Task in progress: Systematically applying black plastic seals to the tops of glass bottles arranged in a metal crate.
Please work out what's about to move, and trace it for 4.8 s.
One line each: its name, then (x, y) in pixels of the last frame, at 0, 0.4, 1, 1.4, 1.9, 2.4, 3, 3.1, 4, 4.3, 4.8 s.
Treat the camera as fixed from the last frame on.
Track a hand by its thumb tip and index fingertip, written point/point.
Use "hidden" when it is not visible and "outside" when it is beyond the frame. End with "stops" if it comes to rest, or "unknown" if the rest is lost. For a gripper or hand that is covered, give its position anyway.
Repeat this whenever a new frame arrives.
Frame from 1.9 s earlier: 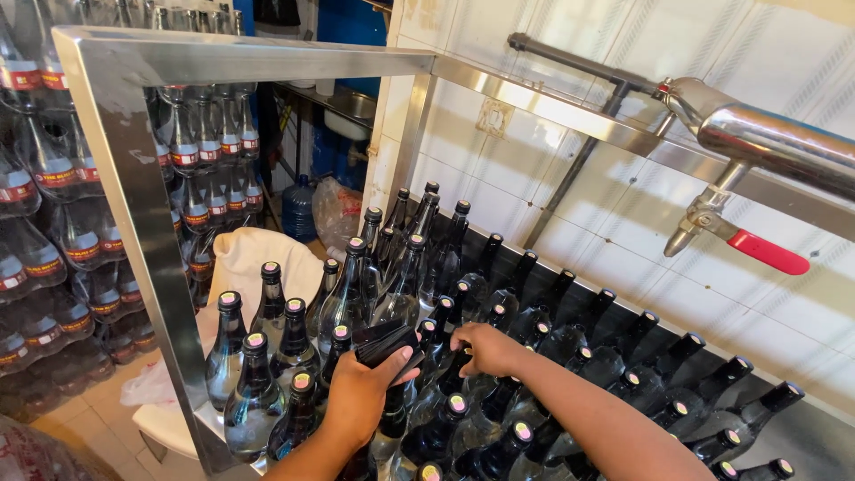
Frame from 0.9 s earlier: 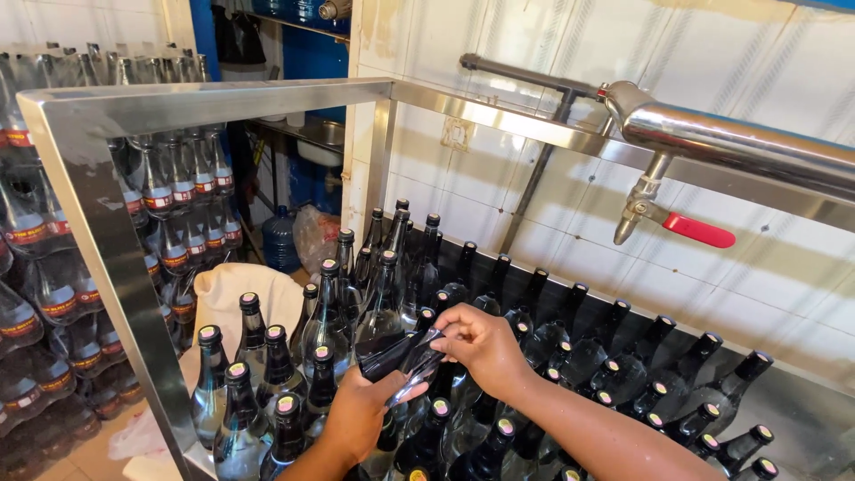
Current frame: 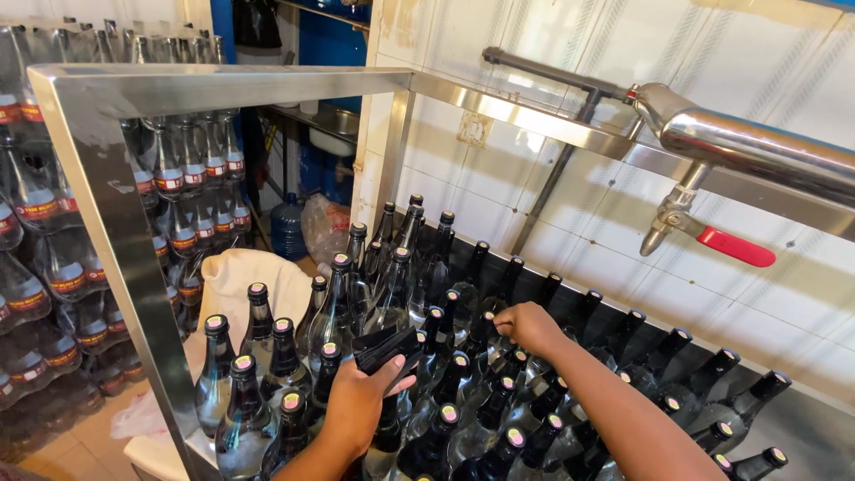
stack of black plastic seals: (386, 350) (385, 350) (382, 348) (383, 351) (377, 349) outside outside outside outside outside (378, 435)
black plastic seal: (486, 330) (487, 331) (477, 324) (470, 337) (472, 335) hidden hidden hidden hidden hidden hidden
black plastic seal: hidden hidden hidden hidden hidden hidden hidden outside outside outside (506, 458)
left hand: (397, 357)/(349, 362) (395, 358)/(348, 362) (394, 355)/(347, 360) (394, 357)/(345, 362) (392, 352)/(357, 377) outside outside outside outside outside (390, 446)/(393, 443)
right hand: (497, 328)/(508, 335) (501, 321)/(495, 325) (470, 308)/(471, 296) (471, 354)/(459, 317) (467, 346)/(464, 314) outside outside outside outside outside (532, 461)/(519, 449)

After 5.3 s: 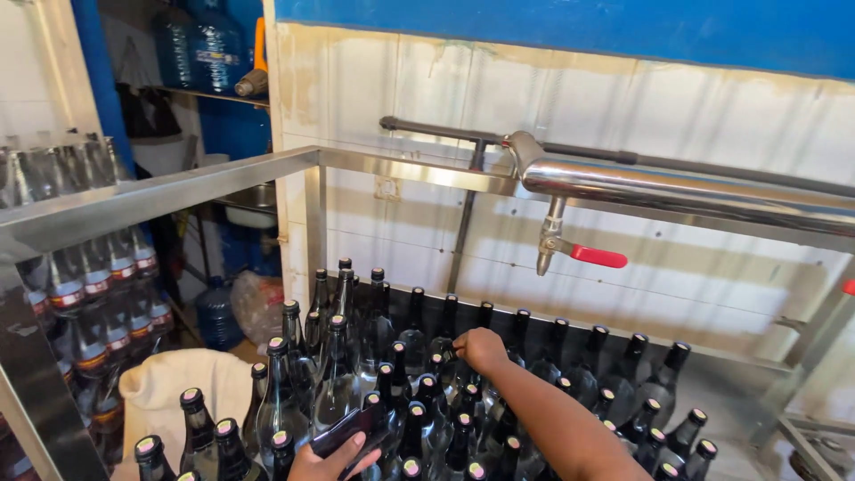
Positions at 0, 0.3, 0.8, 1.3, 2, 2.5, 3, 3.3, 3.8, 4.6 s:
left hand: (359, 426)/(366, 427) (353, 433)/(316, 462) (354, 437)/(317, 464) (352, 436)/(331, 461) (351, 434)/(325, 453) (348, 432)/(324, 454) (347, 431)/(325, 452) (348, 431)/(333, 444) (348, 432)/(337, 442) (348, 434)/(344, 438)
right hand: (457, 353)/(452, 344) (455, 346)/(463, 348) (437, 338)/(444, 340) (422, 358)/(444, 362) (451, 330)/(458, 333) (447, 328)/(453, 337) (450, 334)/(454, 335) (442, 329)/(450, 335) (438, 354)/(438, 347) (434, 374)/(439, 331)

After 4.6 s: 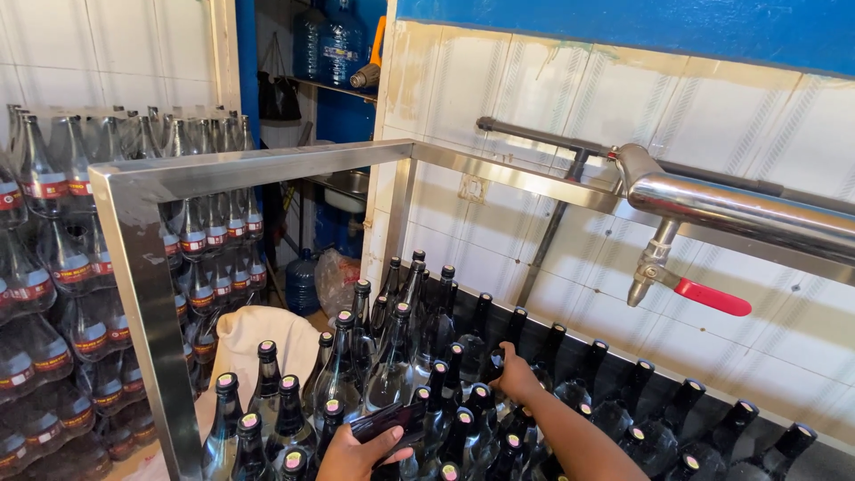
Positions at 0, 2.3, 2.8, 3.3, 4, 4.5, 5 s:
stack of black plastic seals: (387, 425) hidden hidden hidden (449, 448) stops
black plastic seal: hidden hidden hidden outside (521, 434) (514, 440) (511, 443)

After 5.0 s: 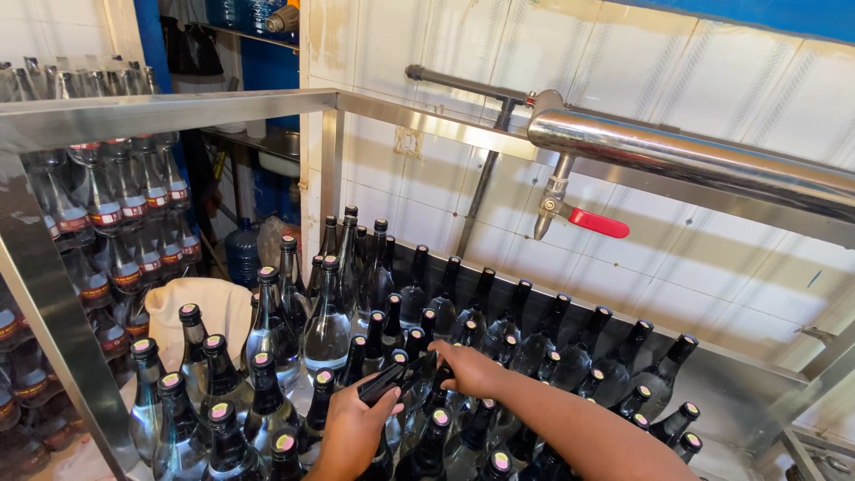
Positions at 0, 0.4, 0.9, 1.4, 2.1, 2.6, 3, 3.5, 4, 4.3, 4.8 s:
stack of black plastic seals: (381, 383) (384, 383) (384, 383) (381, 378) (369, 379) (359, 380) (371, 381) (365, 377) (367, 379) stops
black plastic seal: hidden hidden hidden hidden (412, 370) (397, 375) (414, 374) (472, 338) (459, 339) (453, 346) (454, 349)
left hand: (398, 387)/(397, 380) (401, 385)/(399, 380) (401, 385)/(396, 377) (397, 382)/(403, 378) (389, 382)/(388, 398) (374, 385)/(383, 392) (383, 385)/(393, 380) (382, 375)/(390, 371) (384, 377)/(389, 372) (385, 378)/(391, 372) (390, 382)/(395, 372)
right hand: (442, 390)/(426, 348) (443, 398)/(430, 363) (449, 396)/(446, 371) (407, 368)/(427, 373) (420, 361)/(423, 341) (412, 373)/(420, 374) (439, 373)/(424, 372) (481, 338)/(477, 328) (449, 325)/(457, 324) (460, 355)/(446, 344) (447, 363)/(458, 324)

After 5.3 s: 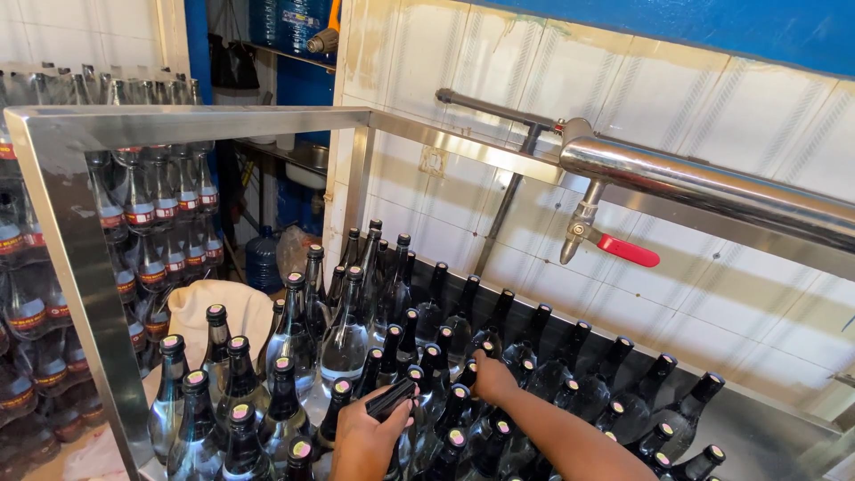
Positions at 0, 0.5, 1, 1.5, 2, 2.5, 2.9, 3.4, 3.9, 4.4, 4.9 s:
black plastic seal: hidden hidden (437, 396) (439, 401) (516, 361) (490, 340) (481, 342) (486, 352) hidden hidden hidden
left hand: (409, 400)/(414, 391) (416, 400)/(423, 387) (420, 408)/(429, 401) (421, 411)/(429, 410) (409, 395)/(413, 391) (411, 399)/(412, 391) (414, 402)/(416, 399) (414, 404)/(416, 402) (407, 396)/(410, 399) (425, 410)/(426, 395) (416, 408)/(420, 414)
right hand: (468, 390)/(473, 357) (416, 399)/(425, 392) (439, 399)/(440, 380) (447, 400)/(460, 403) (517, 348)/(524, 350) (494, 327)/(492, 328) (486, 354)/(479, 325) (482, 363)/(493, 347) (450, 324)/(456, 325) (444, 389)/(435, 388) (447, 396)/(458, 401)

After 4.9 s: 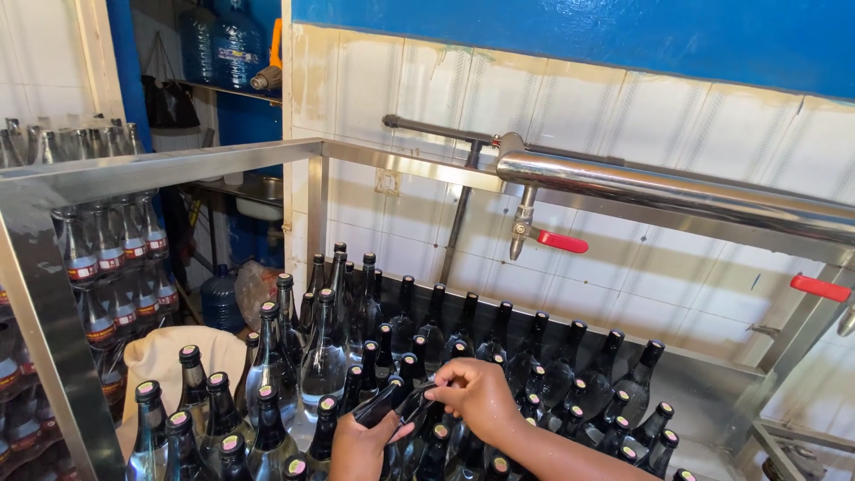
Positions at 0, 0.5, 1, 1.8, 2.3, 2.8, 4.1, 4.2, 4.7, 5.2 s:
stack of black plastic seals: (379, 404) (385, 405) (382, 403) (378, 406) (378, 406) (382, 405) outside outside outside (465, 438)
black plastic seal: (414, 401) (426, 415) (487, 396) (482, 400) (476, 413) (473, 421) hidden hidden hidden hidden
black plastic seal: hidden hidden hidden hidden hidden hidden outside outside outside (543, 397)
left hand: (400, 408)/(404, 413) (406, 409)/(405, 412) (398, 408)/(400, 407) (396, 409)/(398, 407) (397, 409)/(398, 406) (397, 408)/(396, 404) outside outside outside (485, 437)/(478, 429)
right hand: (427, 391)/(437, 393) (423, 408)/(439, 391) (495, 404)/(500, 391) (487, 402)/(494, 394) (484, 426)/(471, 404) (483, 435)/(472, 411) outside outside outside (561, 400)/(559, 403)

